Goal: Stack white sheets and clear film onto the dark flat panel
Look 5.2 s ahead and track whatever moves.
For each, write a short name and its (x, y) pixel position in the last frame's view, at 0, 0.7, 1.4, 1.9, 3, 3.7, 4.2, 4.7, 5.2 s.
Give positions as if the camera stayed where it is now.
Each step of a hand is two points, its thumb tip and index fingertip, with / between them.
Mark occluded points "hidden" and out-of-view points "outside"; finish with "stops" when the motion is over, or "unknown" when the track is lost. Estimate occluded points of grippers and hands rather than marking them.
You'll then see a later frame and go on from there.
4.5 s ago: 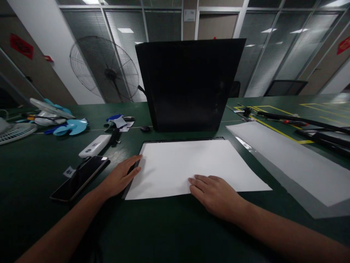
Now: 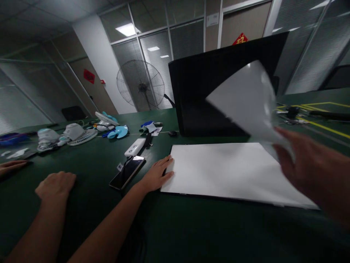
dark flat panel: hidden hidden (228, 173) (225, 172) hidden hidden hidden hidden (215, 178)
glossy clear film: (252, 106) (228, 170) (229, 169) (224, 164) hidden hidden hidden outside outside
left hand: (173, 173)/(173, 160) (171, 166)/(171, 157) (176, 173)/(178, 161) (165, 171)/(173, 156) (171, 168)/(174, 160) (171, 167)/(174, 160) (172, 167)/(174, 160) (169, 160)/(172, 157) (174, 171)/(175, 160)
right hand: (264, 160)/(261, 140) (226, 201)/(212, 177) (228, 201)/(218, 192) (238, 203)/(226, 195) unknown

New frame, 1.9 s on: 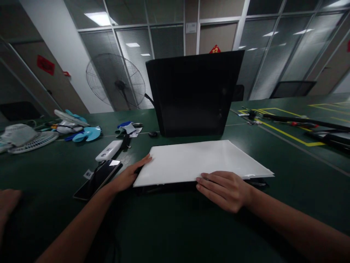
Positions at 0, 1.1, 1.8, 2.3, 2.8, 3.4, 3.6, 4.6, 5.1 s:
dark flat panel: (198, 168) hidden hidden hidden hidden (187, 174) stops
glossy clear film: (197, 161) hidden hidden hidden (288, 152) (291, 150) (287, 149) (198, 173) (192, 175)
left hand: (142, 173)/(151, 157) (150, 169)/(153, 161) (149, 169)/(153, 162) (151, 169)/(154, 162) (147, 161)/(151, 158) (152, 173)/(154, 161) (152, 172)/(154, 162) (140, 162)/(147, 152) (146, 172)/(151, 162)

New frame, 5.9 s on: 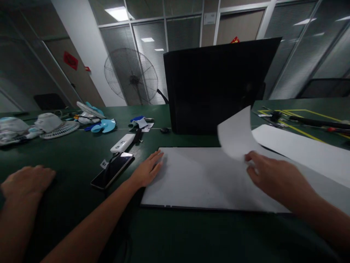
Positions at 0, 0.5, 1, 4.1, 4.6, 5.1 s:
opaque white sheet: (304, 150) (304, 150) (308, 155) (214, 175) stops
translucent white sheet: (262, 157) (211, 176) (211, 176) hidden hidden hidden
left hand: (162, 163)/(163, 154) (165, 172)/(165, 157) (166, 172)/(166, 158) (162, 165)/(162, 148) (164, 167)/(165, 151) (166, 170)/(167, 155)
right hand: (251, 168)/(248, 165) (211, 183)/(205, 171) (286, 156)/(287, 157) unknown

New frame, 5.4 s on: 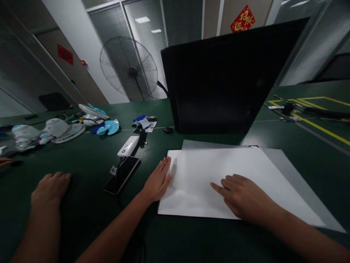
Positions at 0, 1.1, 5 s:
translucent white sheet: (243, 179) (225, 183) (323, 167)
left hand: (172, 175)/(172, 159) (176, 178)/(175, 163) (164, 165)/(170, 157)
right hand: (227, 196)/(210, 186) (209, 223)/(196, 200) outside/(225, 236)

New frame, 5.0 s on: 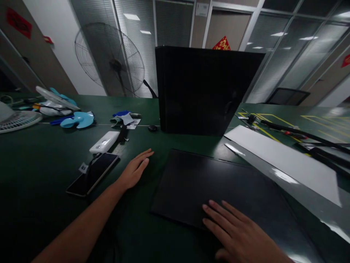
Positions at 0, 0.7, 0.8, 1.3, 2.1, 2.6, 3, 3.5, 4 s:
dark flat panel: (224, 196) (208, 188) (208, 188) (208, 188) (201, 189) (197, 178) (197, 175) stops
glossy clear film: (284, 181) (280, 179) (275, 180) (227, 187) (201, 188) (198, 177) (197, 173) (197, 173) hidden
translucent white sheet: (284, 157) (284, 157) (284, 157) (284, 157) (284, 157) (284, 157) (268, 149) (262, 143) (211, 171)
left hand: (149, 160)/(155, 153) (160, 170)/(163, 168) (160, 171)/(162, 170) (161, 175)/(165, 158) (162, 180)/(165, 164) (157, 174)/(159, 161) (155, 171)/(157, 160) (154, 168)/(156, 157) (149, 164)/(152, 152)
right hand: (222, 251)/(207, 220) (240, 156)/(244, 152) unknown

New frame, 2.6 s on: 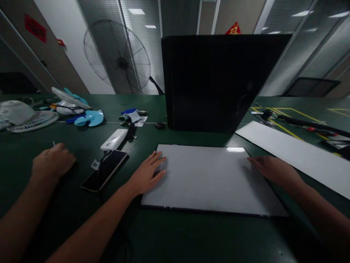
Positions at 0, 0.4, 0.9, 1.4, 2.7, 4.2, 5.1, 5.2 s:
opaque white sheet: hidden hidden (302, 148) (302, 148) (306, 157) (209, 173) (204, 173) (204, 173)
translucent white sheet: (295, 152) (291, 148) (287, 142) (224, 172) (206, 174) hidden hidden hidden
translucent white sheet: hidden hidden hidden hidden (260, 136) (260, 136) (312, 163) (309, 164)
left hand: (165, 172)/(166, 159) (163, 169)/(165, 157) (162, 166)/(164, 155) (158, 162)/(159, 149) (163, 169)/(165, 159) stops
right hand: (251, 158)/(258, 163) (278, 156)/(280, 154) (258, 159)/(258, 155) (216, 202)/(205, 194) (290, 155)/(291, 157) (219, 203)/(211, 198) (285, 154)/(286, 156) (281, 152)/(285, 154)

